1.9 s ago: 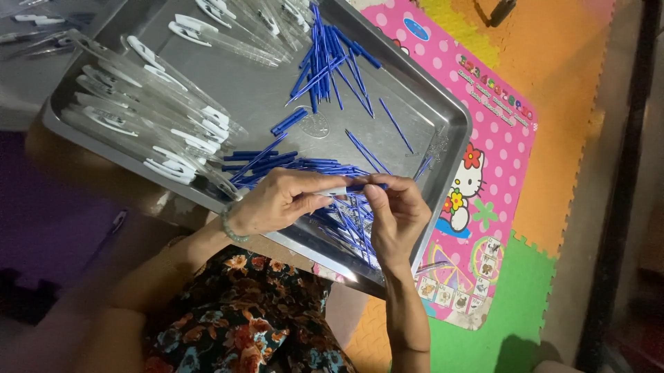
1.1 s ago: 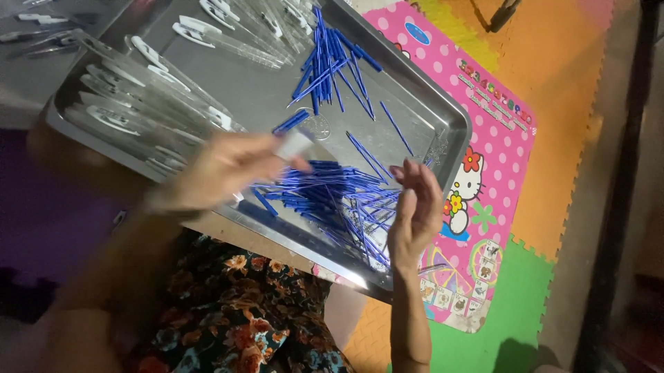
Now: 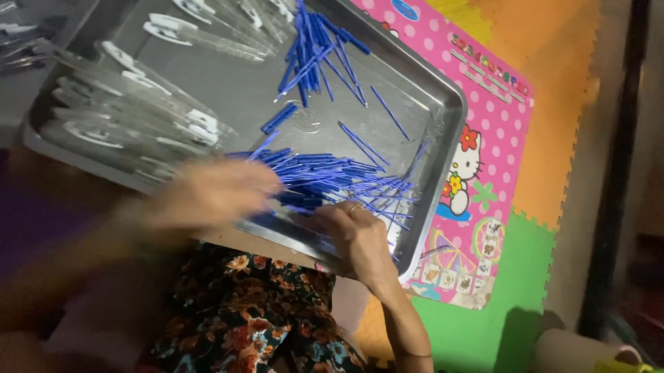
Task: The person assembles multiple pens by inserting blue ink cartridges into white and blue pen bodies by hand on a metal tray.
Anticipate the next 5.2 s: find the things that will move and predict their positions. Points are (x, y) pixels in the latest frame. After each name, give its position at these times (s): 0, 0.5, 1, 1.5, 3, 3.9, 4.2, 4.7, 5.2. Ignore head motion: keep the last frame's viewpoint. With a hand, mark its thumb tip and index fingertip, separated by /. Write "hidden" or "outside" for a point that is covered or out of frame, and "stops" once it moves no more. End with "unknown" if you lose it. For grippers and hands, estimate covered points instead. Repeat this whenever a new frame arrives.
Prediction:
thin blue ink cartridge: hidden (331, 214) (302, 180) (302, 169) (322, 176) (375, 203) (398, 202) (403, 207) (388, 207)
small metal spring: hidden hidden hidden (373, 189) (330, 205) (344, 202) (340, 197) stops
left hand: (265, 196)/(274, 202) (299, 211)/(301, 216) (292, 183)/(303, 178) (287, 166)/(299, 168) (323, 186)/(342, 152) (333, 203)/(342, 197) (331, 198)/(337, 192) stops
right hand: (323, 217)/(315, 212) (364, 213)/(360, 206) (402, 149)/(409, 148) (373, 189)/(373, 186) (334, 210)/(331, 205) (357, 195)/(354, 197) (377, 195)/(382, 195) (386, 198)/(390, 198) (366, 201)/(366, 201)

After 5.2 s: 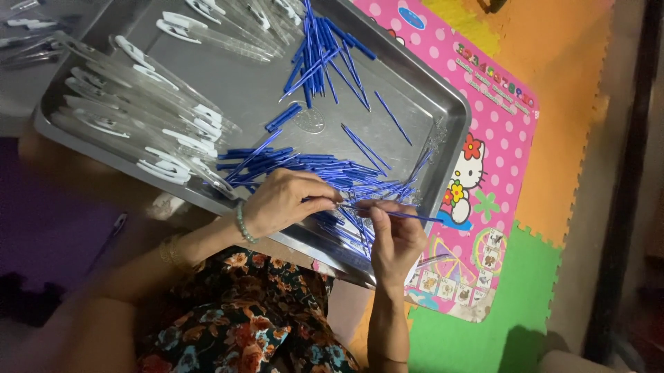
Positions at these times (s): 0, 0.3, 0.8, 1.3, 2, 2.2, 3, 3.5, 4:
clear pen barrel with white clip: (205, 42) (205, 42) (220, 41) (236, 48) (330, 157) (332, 159) (342, 183) (323, 189) (330, 181)
thin blue ink cartridge: (392, 212) (374, 209) (388, 209) (410, 207) (442, 206) (446, 205) (420, 200) hidden hidden
left hand: (333, 202)/(340, 200) (332, 205)/(345, 184) (215, 48)/(224, 46) (254, 43)/(273, 42) (297, 144)/(303, 134) (299, 146)/(306, 139) (325, 182)/(340, 188) (337, 195)/(343, 188) (335, 193)/(343, 178)
right hand: (371, 206)/(371, 206) (351, 206)/(351, 202) (364, 207)/(359, 203) (388, 203)/(384, 197) (429, 197)/(429, 191) (431, 197)/(431, 192) (384, 194)/(391, 187) (380, 195)/(379, 170) (377, 182)/(375, 169)

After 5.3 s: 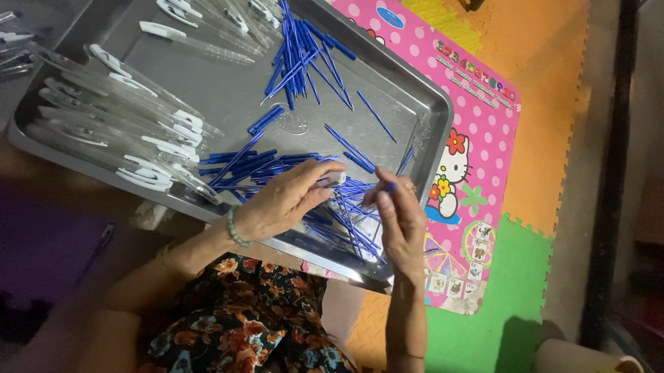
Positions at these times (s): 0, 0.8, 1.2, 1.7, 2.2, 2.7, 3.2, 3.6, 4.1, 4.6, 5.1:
clear pen barrel with white clip: (316, 184) (312, 197) (309, 194) (308, 194) (312, 193) (315, 196) (314, 197) (314, 197) (315, 192) stops
blue pen plunger: (389, 188) (354, 196) (359, 193) (360, 196) (359, 186) (353, 194) (354, 195) (354, 196) (357, 195) (361, 194) (365, 196)
left hand: (328, 191)/(343, 166) (326, 207)/(345, 193) (327, 203)/(343, 188) (322, 202)/(339, 188) (327, 203)/(341, 186) (331, 205)/(345, 188) (331, 204)/(345, 190) (328, 206)/(339, 191) (326, 199)/(337, 185) (334, 209)/(345, 197) (332, 203)/(341, 193)
right hand: (381, 195)/(376, 171) (355, 207)/(358, 188) (366, 198)/(370, 185) (362, 196)/(362, 189) (360, 191)/(372, 183) (357, 192)/(353, 186) (348, 197)/(346, 188) (361, 192)/(358, 191) (351, 199)/(353, 182) (368, 192)/(360, 187) (356, 194)/(354, 184)

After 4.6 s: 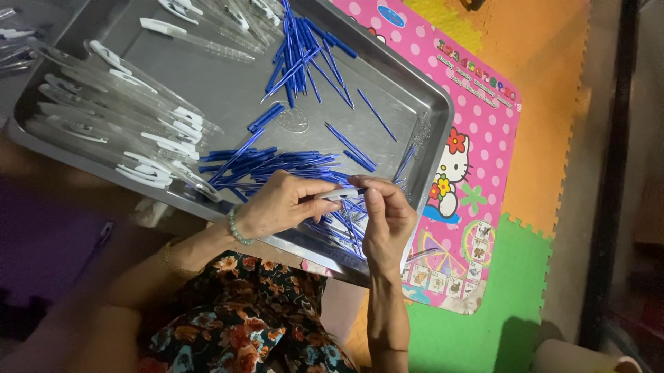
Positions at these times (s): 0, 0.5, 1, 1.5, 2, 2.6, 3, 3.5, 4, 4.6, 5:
clear pen barrel with white clip: (322, 197) (320, 192) (312, 196) (306, 195) (311, 201) (314, 199) (316, 203) (314, 204) (307, 200) stops
left hand: (335, 206)/(346, 194) (334, 200)/(343, 191) (322, 205)/(340, 189) (317, 204)/(341, 183) (322, 209)/(348, 188) (323, 208)/(345, 189) (325, 213)/(354, 189) (327, 211)/(356, 187) (322, 207)/(346, 187) stops
right hand: (370, 189)/(361, 184) (358, 191)/(356, 181) (402, 188)/(402, 191) (403, 189)/(402, 181) (380, 195)/(381, 188) (347, 206)/(347, 185) (386, 196)/(381, 192) (368, 198)/(368, 193) (405, 194)/(405, 186) (391, 193)/(392, 183) (374, 195)/(379, 188)

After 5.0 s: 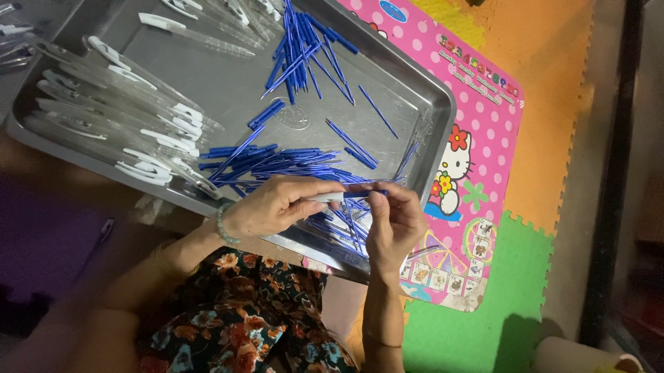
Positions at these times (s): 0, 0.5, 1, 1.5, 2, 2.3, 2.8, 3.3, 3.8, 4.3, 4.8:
thin blue ink cartridge: (378, 111) (378, 111) (378, 111) (378, 111) (383, 116) (358, 126) (281, 156) (288, 164) (290, 157) (296, 155) (301, 156)
left hand: (323, 204)/(347, 185) (323, 204)/(348, 188) (317, 205)/(339, 187) (119, 114)/(156, 85) (109, 63)/(129, 30) (268, 164)/(280, 135) (291, 164)/(301, 158) (297, 169)/(307, 163) (298, 161)/(311, 153) (304, 160)/(317, 151) (311, 166)/(322, 161)
right hand: (376, 192)/(380, 185) (368, 192)/(380, 189) (350, 205)/(352, 181) (388, 146)/(393, 136) (393, 138)/(396, 124) (348, 179)/(346, 165) (318, 220)/(321, 208) (334, 206)/(337, 202) (327, 211)/(338, 203) (340, 197)/(340, 187) (339, 192)/(336, 191)

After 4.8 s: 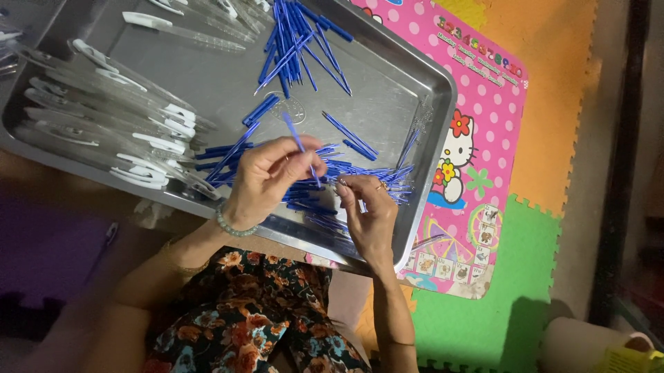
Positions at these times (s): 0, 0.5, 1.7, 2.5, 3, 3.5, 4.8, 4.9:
clear pen barrel with white clip: (185, 32) (185, 32) (185, 32) (185, 32) (189, 24) (191, 56) (321, 169) (326, 168)
thin blue ink cartridge: (302, 149) (323, 180) (294, 145) (324, 182) (360, 172) (369, 166) (409, 140) (412, 138)
left hand: (312, 159)/(323, 153) (332, 180)/(334, 178) (309, 145)/(306, 136) (334, 188)/(338, 182) (180, 43)/(192, 24) (211, 52)/(192, 57) (339, 174)/(354, 153) (342, 175)/(355, 152)
right hand: (342, 184)/(340, 183) (334, 186)/(344, 177) (335, 189)/(336, 180) (315, 198)/(316, 191) (334, 191)/(332, 185) (343, 182)/(340, 176) (360, 167)/(364, 151) (360, 176)/(362, 149)

